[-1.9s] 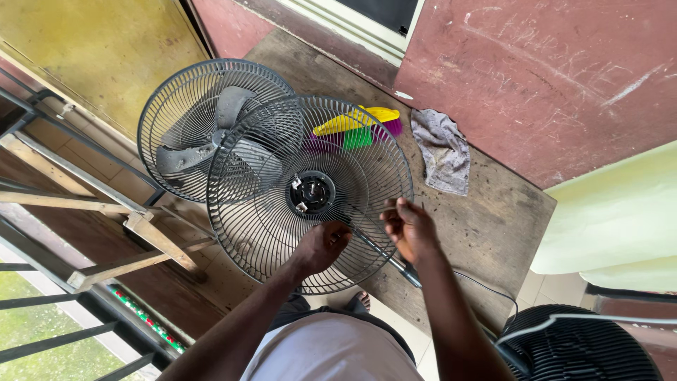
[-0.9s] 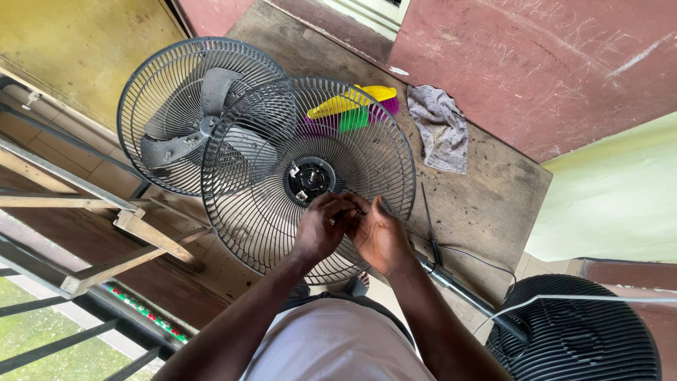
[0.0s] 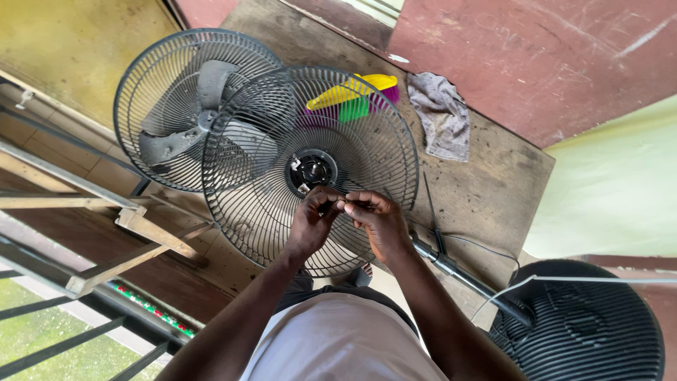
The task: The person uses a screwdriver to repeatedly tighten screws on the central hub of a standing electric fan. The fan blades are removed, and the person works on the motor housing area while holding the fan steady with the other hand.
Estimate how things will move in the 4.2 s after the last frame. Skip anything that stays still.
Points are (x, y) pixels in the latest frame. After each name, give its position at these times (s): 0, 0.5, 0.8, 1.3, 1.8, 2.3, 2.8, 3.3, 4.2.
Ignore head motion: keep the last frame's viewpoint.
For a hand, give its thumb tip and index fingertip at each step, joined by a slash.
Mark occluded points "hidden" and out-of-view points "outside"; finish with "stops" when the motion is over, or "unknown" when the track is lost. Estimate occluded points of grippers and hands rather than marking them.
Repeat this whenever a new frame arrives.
black-handled screwdriver: (435, 220) (435, 220) (435, 220) (435, 220) (435, 220) (435, 220) (435, 220) (450, 209) (452, 225)
small metal screws: (345, 201) (362, 211) (364, 216) (343, 217) (325, 217) (308, 218) hidden hidden hidden
left hand: (343, 205)/(345, 203) (363, 218)/(365, 210) (362, 219)/(364, 212) (355, 220)/(353, 219) (327, 203)/(323, 223) (321, 212)/(320, 212) (329, 213)/(328, 217) (382, 221)/(379, 222) (370, 218)/(368, 217)
right hand: (349, 208)/(349, 199) (372, 215)/(373, 215) (373, 219)/(376, 221) (378, 218)/(376, 221) (407, 210)/(403, 209) (404, 209)/(399, 208) (444, 213)/(440, 210) (430, 219)/(425, 213) (441, 246)/(443, 239)

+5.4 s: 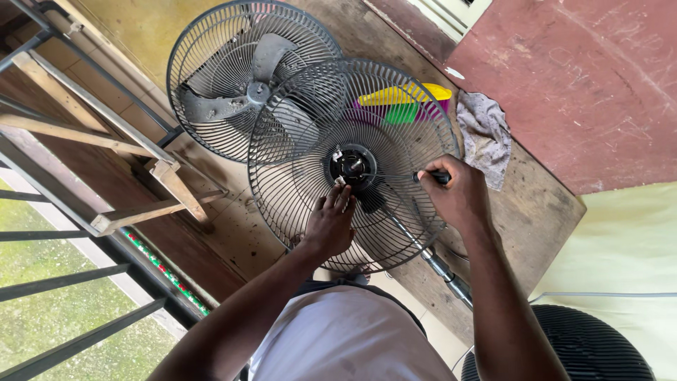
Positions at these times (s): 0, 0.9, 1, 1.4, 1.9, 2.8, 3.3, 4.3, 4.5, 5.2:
black-handled screwdriver: (417, 177) (397, 145) (395, 143) (380, 137) (374, 131) (386, 131) (410, 135) (407, 138) (407, 139) (387, 136)
right hand: (419, 175)/(428, 170) (412, 153)/(417, 142) (409, 152)/(416, 139) (389, 138)/(414, 149) (381, 134)/(408, 147) (392, 131)/(408, 132) (408, 136)/(420, 133) (404, 137)/(417, 131) (405, 142)/(415, 133) (387, 137)/(393, 132)

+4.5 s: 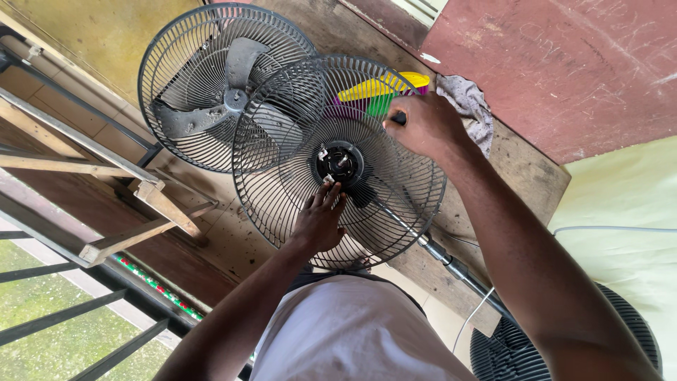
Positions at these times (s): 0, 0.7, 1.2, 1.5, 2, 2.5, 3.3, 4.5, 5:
black-handled screwdriver: (387, 125) (371, 125) (372, 127) (374, 125) (373, 124) (380, 130) (373, 128) (372, 127) (378, 119)
right hand: (385, 128)/(394, 119) (367, 126)/(372, 120) (378, 122)/(395, 118) (384, 127)/(389, 105) (357, 120)/(364, 105) (375, 131)/(387, 120) (366, 128)/(372, 110) (371, 118)/(389, 106) (365, 109)/(378, 102)

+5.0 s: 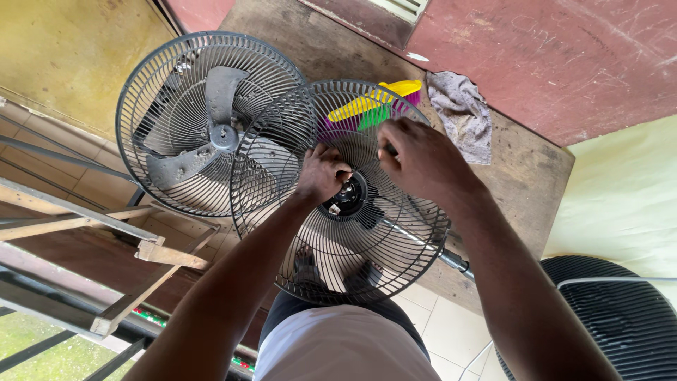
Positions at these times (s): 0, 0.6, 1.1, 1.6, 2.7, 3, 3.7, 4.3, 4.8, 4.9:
black-handled screwdriver: (385, 155) (382, 159) (381, 158) (386, 159) (389, 162) (387, 161) (437, 195) (399, 182) (384, 178) (383, 177)
left hand: (348, 177)/(347, 173) (348, 176)/(347, 172) (347, 177)/(346, 172) (346, 178)/(345, 172) (347, 176)/(346, 170) (351, 178)/(346, 169) (334, 175)/(330, 177) (314, 208)/(321, 208) (337, 210)/(332, 185) (339, 212)/(332, 186)
right hand: (371, 147)/(382, 136) (375, 154)/(376, 131) (371, 154)/(386, 142) (380, 162)/(390, 138) (378, 163)/(375, 125) (387, 164)/(382, 141) (427, 189)/(443, 187) (386, 179)/(401, 173) (373, 181)/(388, 169) (370, 181)/(388, 169)

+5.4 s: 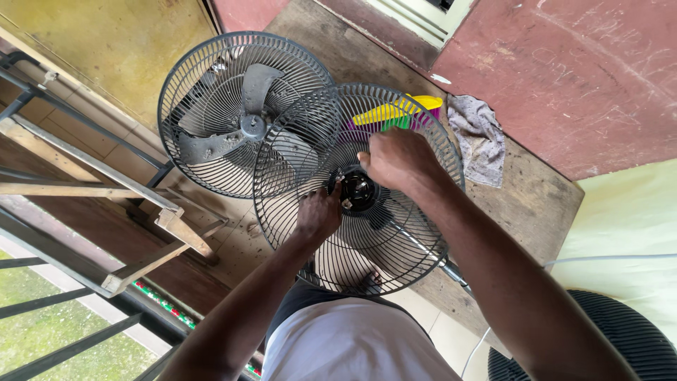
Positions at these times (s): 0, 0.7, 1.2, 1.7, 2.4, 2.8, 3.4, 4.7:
black-handled screwdriver: (365, 163) (364, 142) (380, 148) (375, 153) (371, 159) (370, 163) (368, 154) (356, 163)
right hand: (361, 157)/(388, 163) (354, 141)/(376, 148) (369, 143)/(386, 151) (362, 156)/(374, 148) (367, 169)/(371, 160) (367, 172)/(368, 162) (363, 163)/(367, 155) (361, 163)/(377, 155)

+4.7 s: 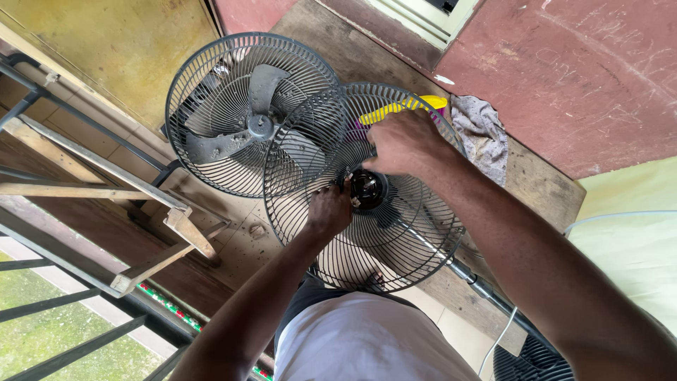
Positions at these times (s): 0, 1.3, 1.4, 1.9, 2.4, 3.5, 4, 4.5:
black-handled screwdriver: (368, 162) hidden hidden hidden hidden hidden (382, 148) (431, 163)
left hand: (346, 203)/(344, 179) (347, 199)/(343, 177) (347, 199)/(343, 178) (344, 190)/(341, 186) (340, 179)/(338, 178) (344, 180)/(347, 169) (338, 182)/(343, 182) (344, 181)/(347, 178)
right hand: (373, 162)/(389, 154) (357, 158)/(365, 128) (362, 150)/(378, 133) (365, 155)/(372, 120) (361, 158)/(369, 121) (357, 147)/(353, 120) (372, 153)/(377, 136) (417, 167)/(429, 155)

